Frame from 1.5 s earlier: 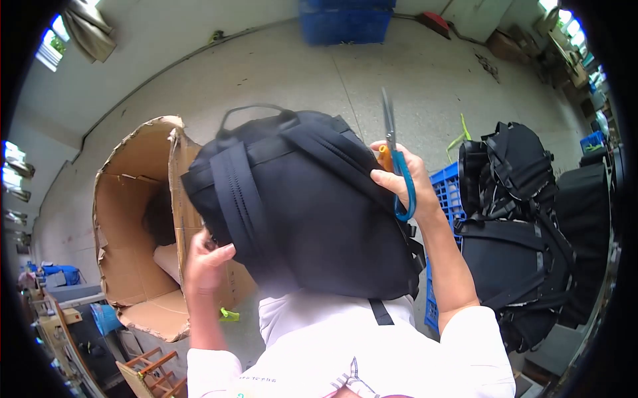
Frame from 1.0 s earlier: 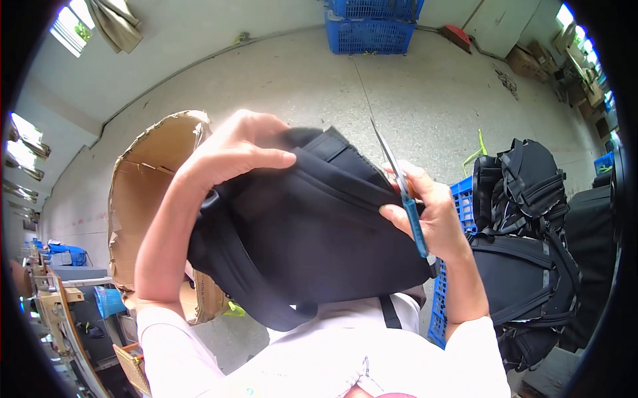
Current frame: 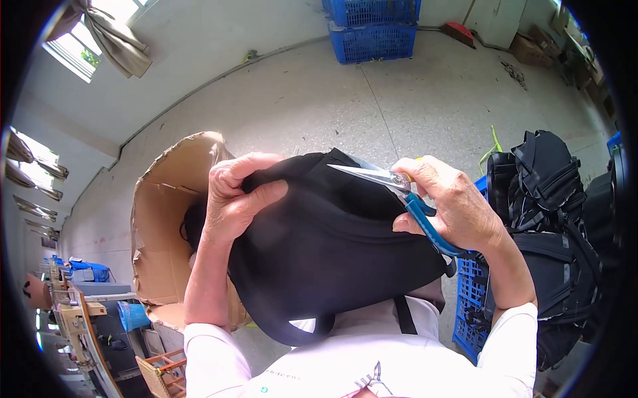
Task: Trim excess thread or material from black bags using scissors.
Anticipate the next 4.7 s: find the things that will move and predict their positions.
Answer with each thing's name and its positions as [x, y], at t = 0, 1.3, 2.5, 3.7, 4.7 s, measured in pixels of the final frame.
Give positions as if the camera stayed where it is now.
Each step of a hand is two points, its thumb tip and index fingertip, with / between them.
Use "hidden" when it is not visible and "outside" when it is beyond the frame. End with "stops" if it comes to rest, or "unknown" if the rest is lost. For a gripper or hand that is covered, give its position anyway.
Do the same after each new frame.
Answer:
blue and yellow handled scissors: [403, 185] [397, 180] [459, 201] [451, 209] [444, 205]
black backpack panel with straps: [329, 239] [341, 250] [305, 179] [353, 243] [353, 247]
left hand: [288, 190]/[286, 168] [294, 199]/[293, 177] [205, 187]/[199, 162] [373, 211]/[371, 183] [372, 220]/[353, 135]
right hand: [390, 235]/[398, 173] [393, 219]/[406, 167] [420, 221]/[427, 186] [438, 244]/[454, 207] [434, 247]/[440, 198]

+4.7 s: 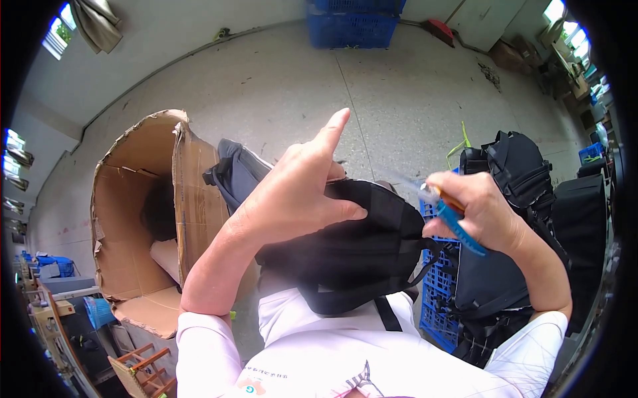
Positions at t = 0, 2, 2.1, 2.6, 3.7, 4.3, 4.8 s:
blue and yellow handled scissors: [431, 196] [437, 165] [437, 166] [430, 163] [410, 163] [394, 167] [397, 179]
black backpack panel with straps: [334, 239] [320, 206] [318, 205] [317, 206] [310, 207] [308, 215] [299, 221]
left hand: [356, 210]/[337, 117] [220, 178]/[223, 161] [222, 176]/[225, 159] [220, 178]/[223, 162] [222, 185]/[225, 167] [220, 197]/[222, 176] [219, 203]/[217, 188]
right hand: [421, 239]/[426, 189] [437, 203]/[438, 153] [437, 199]/[440, 155] [430, 206]/[429, 150] [411, 199]/[412, 152] [396, 202]/[399, 156] [396, 214]/[400, 173]

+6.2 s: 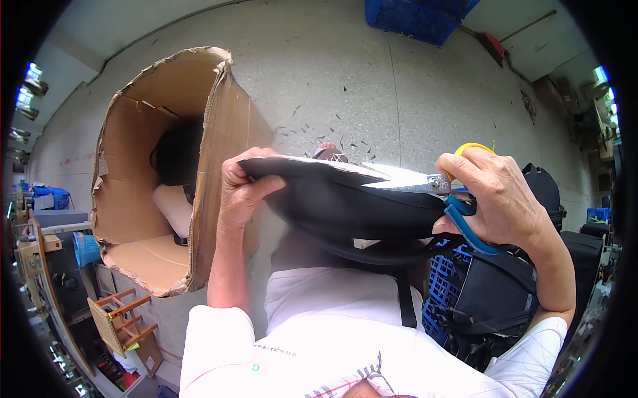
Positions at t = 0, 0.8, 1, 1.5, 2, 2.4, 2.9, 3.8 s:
blue and yellow handled scissors: [440, 185] [419, 108] [555, 122] [541, 219] [500, 332] [535, 340] [581, 217] [453, 271]
black backpack panel with straps: [344, 207] [340, 207] [240, 145] [160, 199] hidden hidden hidden hidden
black backpack panel with straps: [495, 289] [495, 289] [495, 289] [495, 289] [488, 291] [504, 311] [348, 210] [319, 180]
left hand: [288, 183]/[282, 166] [275, 198]/[265, 175] [97, 226]/[91, 213] [141, 108]/[133, 95] [179, 115]/[162, 107] [291, 83]/[288, 61] outside [254, 121]/[259, 92]
right hand: [432, 228]/[445, 174] [409, 161]/[419, 98] [538, 86]/[536, 55] [529, 218]/[532, 212] [497, 330]/[496, 343] [528, 331]/[532, 330] [531, 284]/[542, 243] [436, 275]/[460, 251]

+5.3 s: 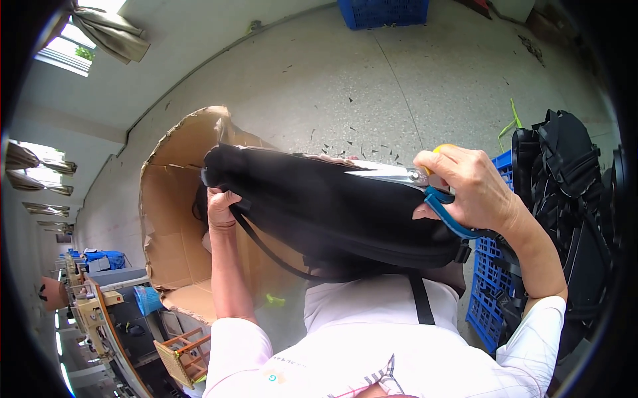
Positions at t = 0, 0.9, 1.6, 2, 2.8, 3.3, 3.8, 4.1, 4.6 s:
blue and yellow handled scissors: [420, 179] [401, 179] [390, 173] [385, 173] [403, 132] [400, 141] [406, 136] [420, 142] [419, 145]
black backpack panel with straps: [334, 214] [329, 219] [325, 219] [327, 217] [339, 203] [337, 209] [344, 212] [348, 215] [356, 219]
left hand: [240, 196]/[235, 161] [247, 200]/[242, 167] [249, 202]/[241, 162] [254, 200]/[248, 164] [279, 198]/[269, 178] [280, 203]/[270, 182] [285, 205]/[276, 185] [295, 222]/[280, 183] [302, 219]/[283, 185]
right hand: [413, 213]/[423, 169] [395, 214]/[403, 170] [385, 212]/[389, 161] [379, 210]/[384, 161] [398, 186]/[402, 121] [396, 197]/[401, 127] [403, 178]/[406, 121] [419, 183]/[420, 131] [424, 187]/[423, 131]

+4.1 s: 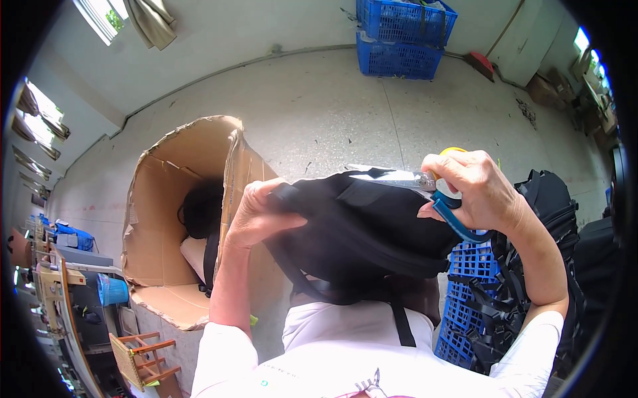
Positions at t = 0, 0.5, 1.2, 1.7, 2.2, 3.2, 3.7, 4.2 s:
blue and yellow handled scissors: [427, 182] [426, 184] [465, 110] [501, 211] [489, 192] [490, 202] [492, 205] [507, 190]
black backpack panel with straps: [359, 234] [366, 238] [370, 195] [374, 218] [391, 224] [395, 239] stops
left hand: [308, 235]/[301, 199] [316, 233]/[304, 201] [306, 209]/[312, 201] [331, 190]/[334, 172] [367, 203]/[376, 180] [377, 222]/[392, 200] [380, 227]/[401, 206] [382, 229]/[397, 208]
right hand: [421, 214]/[428, 174] [425, 217]/[431, 174] [444, 146]/[439, 111] [478, 235]/[484, 192] [481, 230]/[490, 176] [486, 231]/[496, 187] [486, 239]/[496, 194] [495, 240]/[501, 188]

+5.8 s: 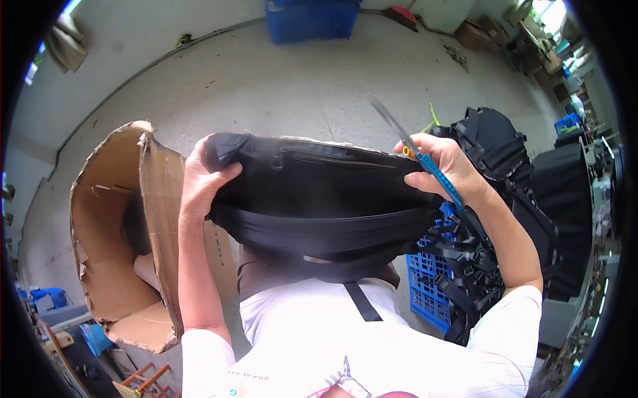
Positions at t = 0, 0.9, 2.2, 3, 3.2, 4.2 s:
blue and yellow handled scissors: [417, 153] [440, 162] [426, 160] [416, 164] [417, 168] [413, 189]
black backpack panel with straps: [319, 204] [334, 202] [331, 209] [330, 216] [328, 216] [310, 228]
left hand: [240, 166]/[226, 137] [253, 160]/[242, 134] [247, 172]/[235, 136] [247, 180]/[234, 142] [246, 181]/[229, 145] [234, 207]/[198, 186]
right hand: [409, 183]/[400, 156] [437, 196]/[443, 153] [426, 199]/[429, 150] [415, 198]/[420, 157] [413, 202]/[419, 162] [409, 230]/[417, 185]

